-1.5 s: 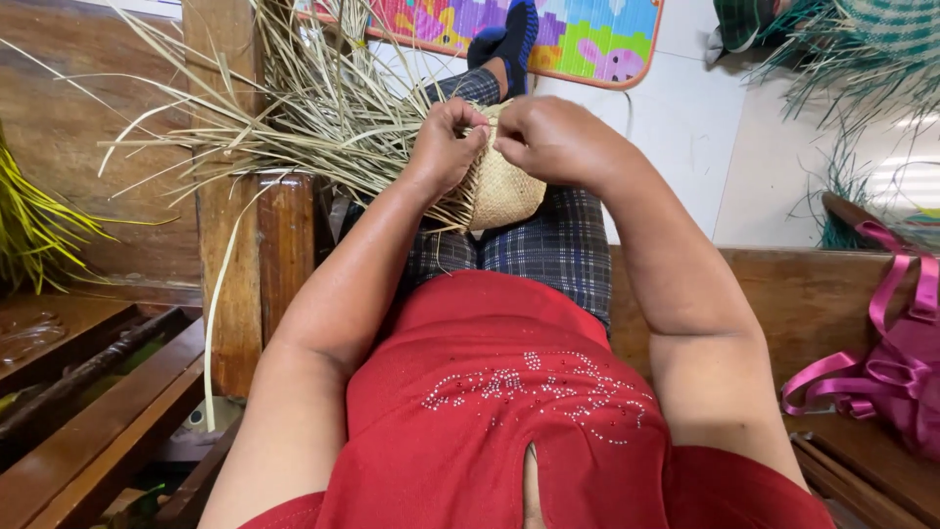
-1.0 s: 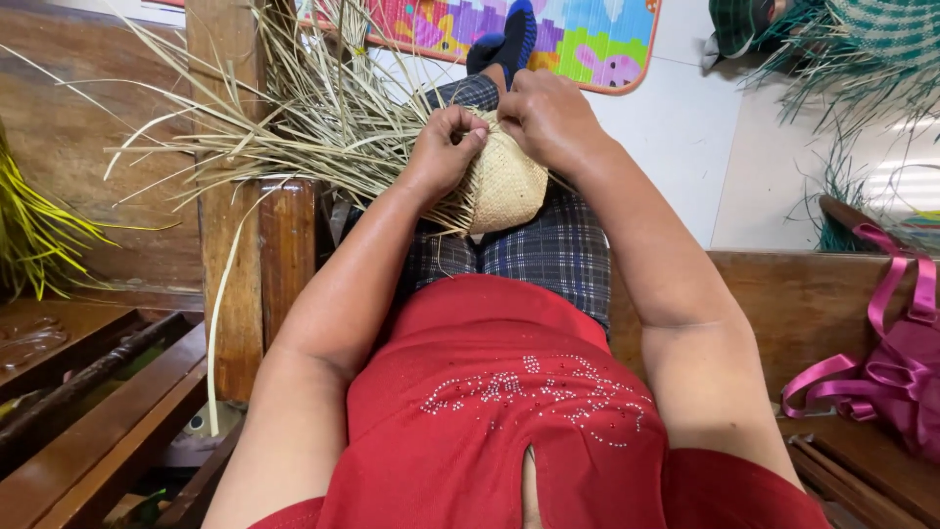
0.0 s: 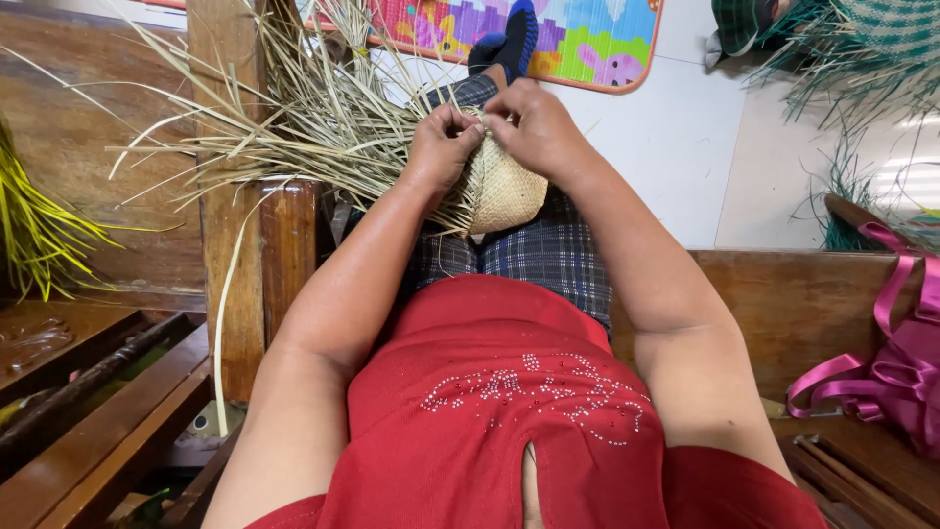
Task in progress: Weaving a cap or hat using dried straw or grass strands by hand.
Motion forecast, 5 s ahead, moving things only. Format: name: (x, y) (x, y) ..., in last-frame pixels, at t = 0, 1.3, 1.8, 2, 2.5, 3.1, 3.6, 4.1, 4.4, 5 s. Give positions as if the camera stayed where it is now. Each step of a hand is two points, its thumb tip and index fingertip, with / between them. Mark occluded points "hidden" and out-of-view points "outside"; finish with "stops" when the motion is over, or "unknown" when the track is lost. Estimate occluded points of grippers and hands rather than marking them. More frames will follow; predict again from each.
left hand: (483, 128)/(473, 129) (481, 130)/(471, 132) (483, 132)/(474, 133) (483, 132)/(474, 132) (485, 131)/(477, 131) (486, 134)/(493, 129) stops
right hand: (486, 120)/(484, 114) (612, 107)/(601, 97) (517, 121)/(519, 124) (520, 118)/(522, 131) (517, 121)/(527, 129) (586, 63)/(607, 70) (506, 132)/(509, 128) (509, 120)/(516, 132) (585, 83)/(590, 91) (507, 115)/(519, 121)

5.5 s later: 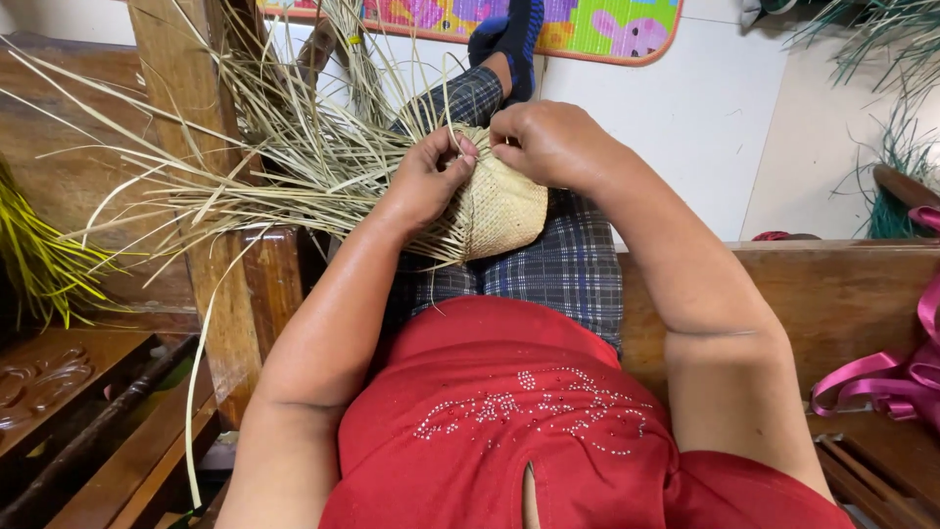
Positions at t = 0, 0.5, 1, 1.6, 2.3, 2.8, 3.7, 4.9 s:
partly woven straw cap with loose strands: (493, 203) (490, 206) (491, 205) (498, 206) (496, 197) (494, 199) (503, 196) (515, 207)
left hand: (473, 158)/(473, 156) (469, 154)/(469, 154) (468, 154)/(457, 158) (471, 154)/(460, 158) (467, 151)/(458, 158) (467, 153)/(458, 160) (468, 153)/(465, 155) (494, 268)/(484, 265)
right hand: (499, 150)/(505, 151) (466, 123)/(464, 117) (451, 108)/(451, 112) (481, 156)/(482, 158) (515, 135)/(519, 143) (680, 126)/(683, 129) (531, 148)/(537, 145) (553, 243)/(569, 214)

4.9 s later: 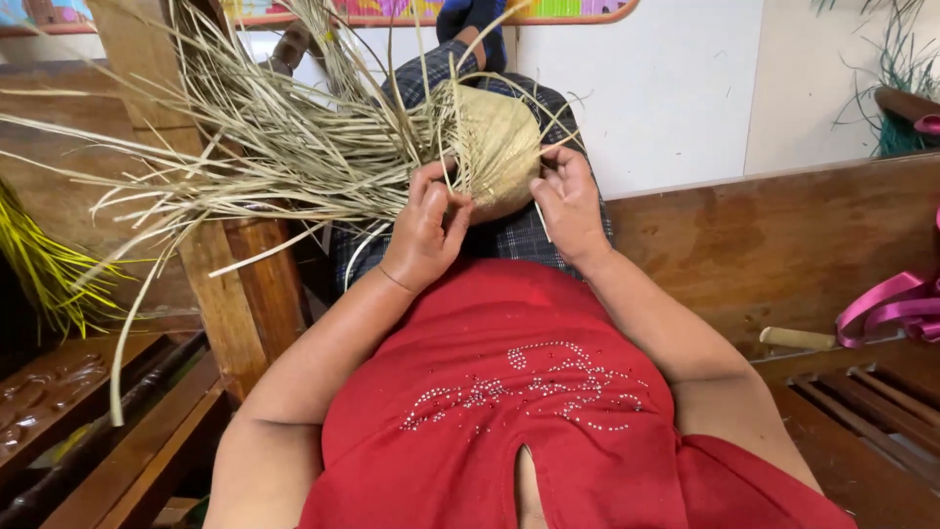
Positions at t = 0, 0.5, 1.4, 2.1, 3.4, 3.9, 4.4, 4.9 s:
left hand: (471, 206)/(459, 203) (481, 207)/(473, 207) (464, 202)/(454, 201) (462, 201)/(455, 198) (450, 176)/(442, 181) (234, 184)/(235, 200) (460, 178)/(449, 171) (458, 180)/(448, 173)
right hand: (532, 184)/(545, 152) (544, 193)/(553, 157) (481, 181)/(473, 145) (484, 167)/(476, 134) (467, 179)/(468, 176) (467, 172)/(471, 176) (467, 172)/(474, 168) (534, 134)/(538, 134)

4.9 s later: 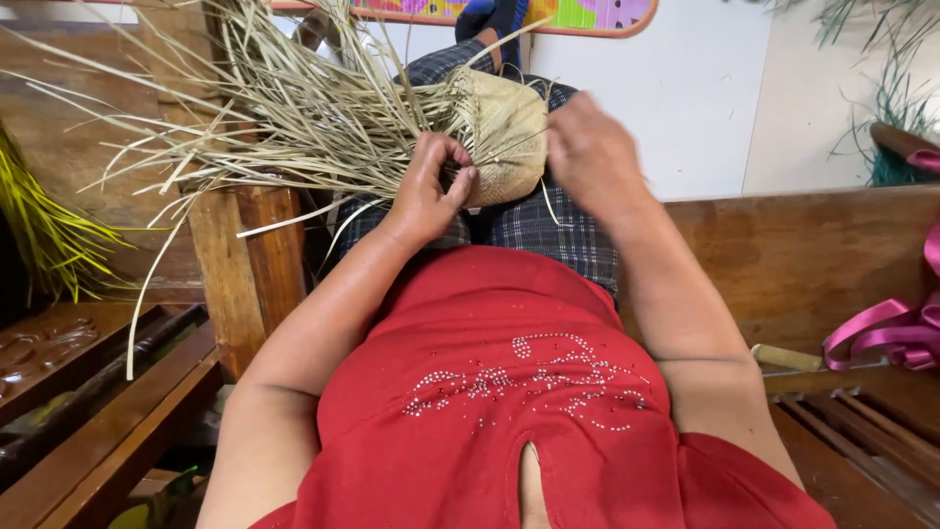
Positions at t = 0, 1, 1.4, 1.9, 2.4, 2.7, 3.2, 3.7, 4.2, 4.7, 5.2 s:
partly woven straw cap with loose strands: (492, 138) (489, 132) (491, 137) (492, 138) (485, 133) (486, 134) (481, 134) (471, 139) (472, 137) (484, 135) (487, 138)
right hand: (550, 129)/(553, 129) (499, 156)/(512, 166) (669, 114)/(662, 120) (627, 148)/(613, 118) (492, 175)/(502, 171) (493, 173)/(493, 172) (485, 163)/(502, 169) (483, 107)/(467, 108) (449, 150)/(438, 152) (488, 177)/(488, 158) (577, 101)/(580, 69)

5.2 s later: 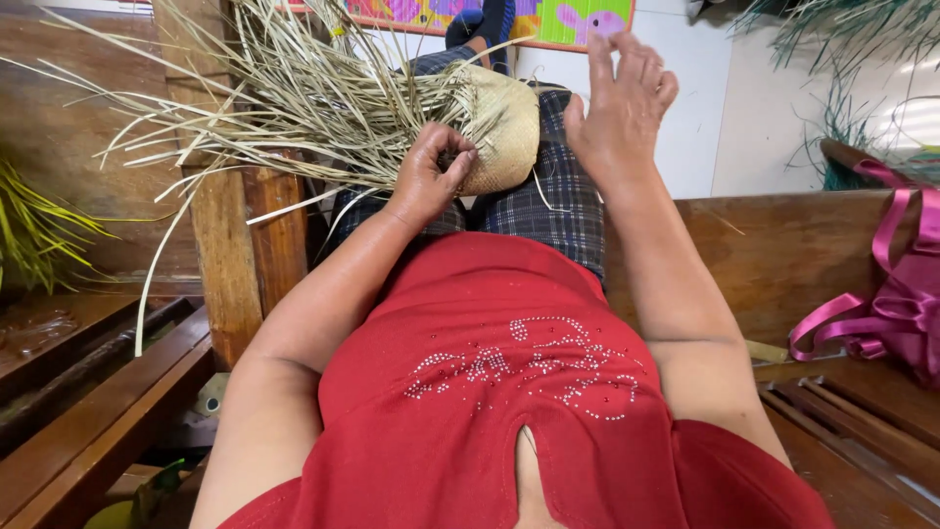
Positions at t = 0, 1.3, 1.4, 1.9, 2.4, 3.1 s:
left hand: (473, 152)/(468, 147) (469, 141)/(461, 141) (468, 142)/(460, 141) (467, 142)/(457, 144) (364, 80)/(355, 83) (471, 142)/(462, 136)
right hand: (572, 95)/(576, 63) (539, 90)/(544, 111) (492, 114)/(496, 124) (489, 127)/(495, 130) (483, 134)/(493, 137) (508, 128)/(523, 140)

